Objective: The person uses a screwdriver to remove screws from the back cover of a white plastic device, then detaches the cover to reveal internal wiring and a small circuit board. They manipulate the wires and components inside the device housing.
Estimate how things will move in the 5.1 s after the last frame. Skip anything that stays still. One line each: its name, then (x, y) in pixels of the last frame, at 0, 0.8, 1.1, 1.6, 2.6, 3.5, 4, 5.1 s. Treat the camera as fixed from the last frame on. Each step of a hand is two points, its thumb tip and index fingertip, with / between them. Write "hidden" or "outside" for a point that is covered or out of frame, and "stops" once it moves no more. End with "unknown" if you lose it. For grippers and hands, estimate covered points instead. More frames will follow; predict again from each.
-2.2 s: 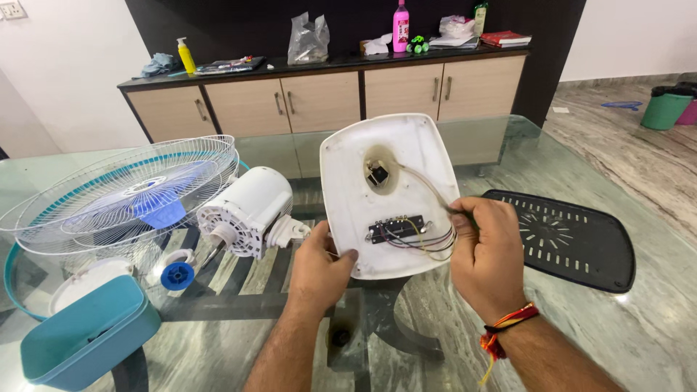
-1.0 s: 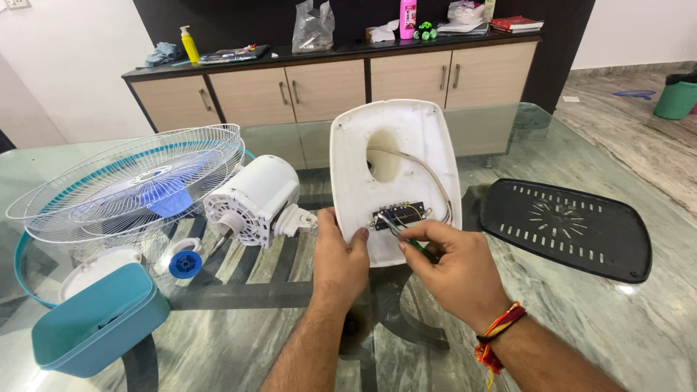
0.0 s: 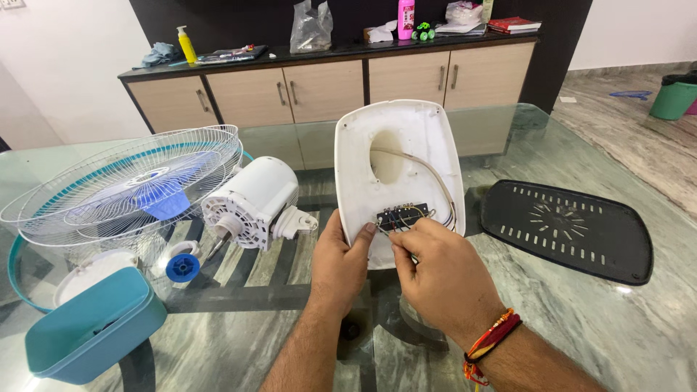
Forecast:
green-handled screwdriver: (401, 245) hidden hidden hidden (400, 214) (393, 214) (390, 214) (387, 219)
black wired switch block with blue buttons: (402, 217) (385, 221) (379, 222) (381, 223) (384, 224) (384, 220) stops
right hand: (396, 249)/(394, 240) (403, 246)/(400, 228) (394, 241)/(402, 232) (394, 237)/(395, 236) (381, 212)/(390, 211) (365, 232)/(366, 210) (392, 211)/(387, 191) (373, 228)/(385, 209)

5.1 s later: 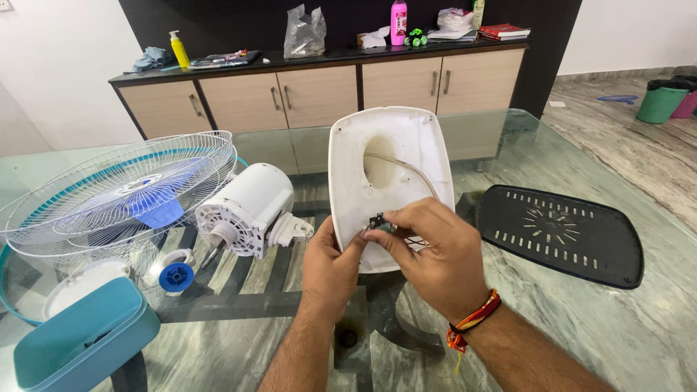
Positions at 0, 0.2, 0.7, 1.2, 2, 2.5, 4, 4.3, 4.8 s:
right hand: (372, 236)/(384, 217) (377, 226)/(391, 209) (380, 225)/(392, 207) (379, 239)/(392, 221) (377, 237)/(393, 220) (383, 230)/(390, 212) (392, 226)/(379, 206) (394, 233)/(378, 208) (402, 229)/(378, 196)

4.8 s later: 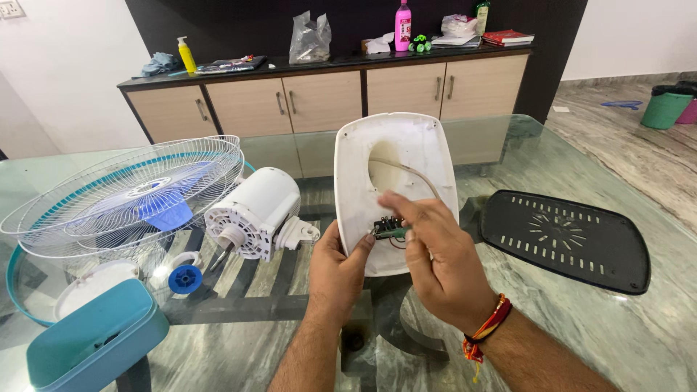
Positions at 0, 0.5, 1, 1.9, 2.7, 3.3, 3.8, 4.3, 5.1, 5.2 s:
green-handled screwdriver: (391, 233) (393, 238) hidden hidden hidden hidden (433, 215) (404, 218) (397, 224) (396, 224)
right hand: (409, 232)/(386, 199) (403, 228)/(386, 203) (422, 233)/(398, 203) (384, 242)/(379, 235) (379, 244)/(382, 236) (422, 246)/(400, 206) (421, 222)/(418, 203) (403, 221)/(398, 205) (395, 227)/(393, 212) (392, 228)/(392, 211)

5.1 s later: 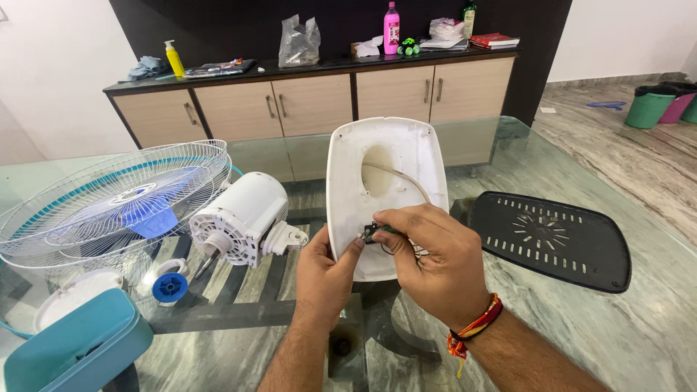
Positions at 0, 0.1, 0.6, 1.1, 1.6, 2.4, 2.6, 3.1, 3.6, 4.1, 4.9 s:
green-handled screwdriver: (384, 229) (384, 229) (387, 227) (375, 234) (397, 227) (382, 239) (384, 242) (373, 246) (374, 244) (374, 243) (378, 237)
black wired switch block with blue buttons: (375, 233) (374, 233) (375, 232) (377, 230) (380, 228) (386, 228) (385, 228) (384, 226) (388, 225) (385, 227) (379, 229)
right hand: (383, 232)/(380, 216) (380, 232)/(379, 215) (381, 231)/(382, 212) (368, 244)/(375, 229) (388, 233)/(396, 211) (381, 250)/(390, 234) (379, 251)/(388, 236) (368, 260)/(371, 233) (364, 262)/(360, 233) (372, 252)/(379, 237) (399, 241)/(384, 214)

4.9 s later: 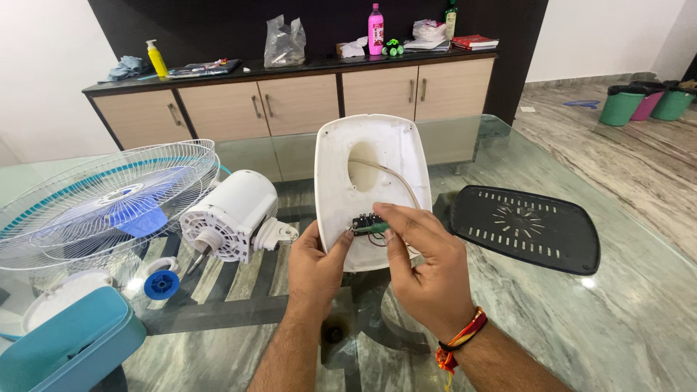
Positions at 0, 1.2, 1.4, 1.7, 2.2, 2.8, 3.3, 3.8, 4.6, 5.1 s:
white plastic fan base: (372, 193) (372, 192) (361, 189) (355, 190) (358, 191) (360, 189) (359, 189) (359, 188) (350, 195) (350, 195)
green-handled screwdriver: (370, 230) (457, 225) (468, 224) (442, 240) stops
black wired switch block with blue buttons: (370, 223) (375, 223) (365, 220) (361, 220) (357, 220) stops
left hand: (349, 232)/(348, 226) (348, 232)/(347, 222) (338, 233)/(332, 222) (336, 229)/(331, 217) (335, 231)/(333, 222) (334, 232)/(334, 218) (332, 233)/(333, 219) (332, 233)/(332, 219) (317, 236)/(313, 222) (363, 261)/(364, 254)
right hand: (390, 233)/(376, 208) (450, 213)/(437, 192) (453, 221)/(435, 211) (434, 245)/(426, 233) (341, 229)/(342, 220) (345, 234)/(344, 227) (345, 238)/(343, 228) (357, 221)/(349, 216) (370, 254)/(365, 268) (372, 253)/(362, 267)

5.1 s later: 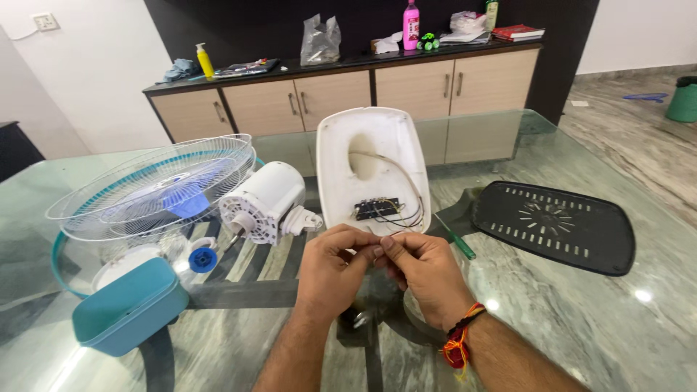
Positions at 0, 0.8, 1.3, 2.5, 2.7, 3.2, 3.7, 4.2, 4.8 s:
white plastic fan base: (372, 176) (372, 176) (354, 181) (358, 177) stops
black wired switch block with blue buttons: (377, 208) (377, 208) (371, 209) (376, 243) (379, 250) (359, 246) (358, 243) (360, 244) (363, 247)
left hand: (377, 246)/(378, 239) (146, 274)/(147, 262) (363, 238)/(357, 197) (385, 259)/(375, 219) (378, 245)/(384, 233) (355, 234)/(363, 225) (362, 235)/(360, 224) (384, 247)/(382, 249) (381, 254)/(380, 253)
right hand: (387, 239)/(377, 252) (391, 241)/(390, 240) (402, 242)/(412, 211) (400, 235)/(396, 228) (395, 237)/(391, 231) (384, 253)/(381, 246) (404, 234)/(400, 233) (394, 245)/(388, 244) (400, 239)/(395, 240)

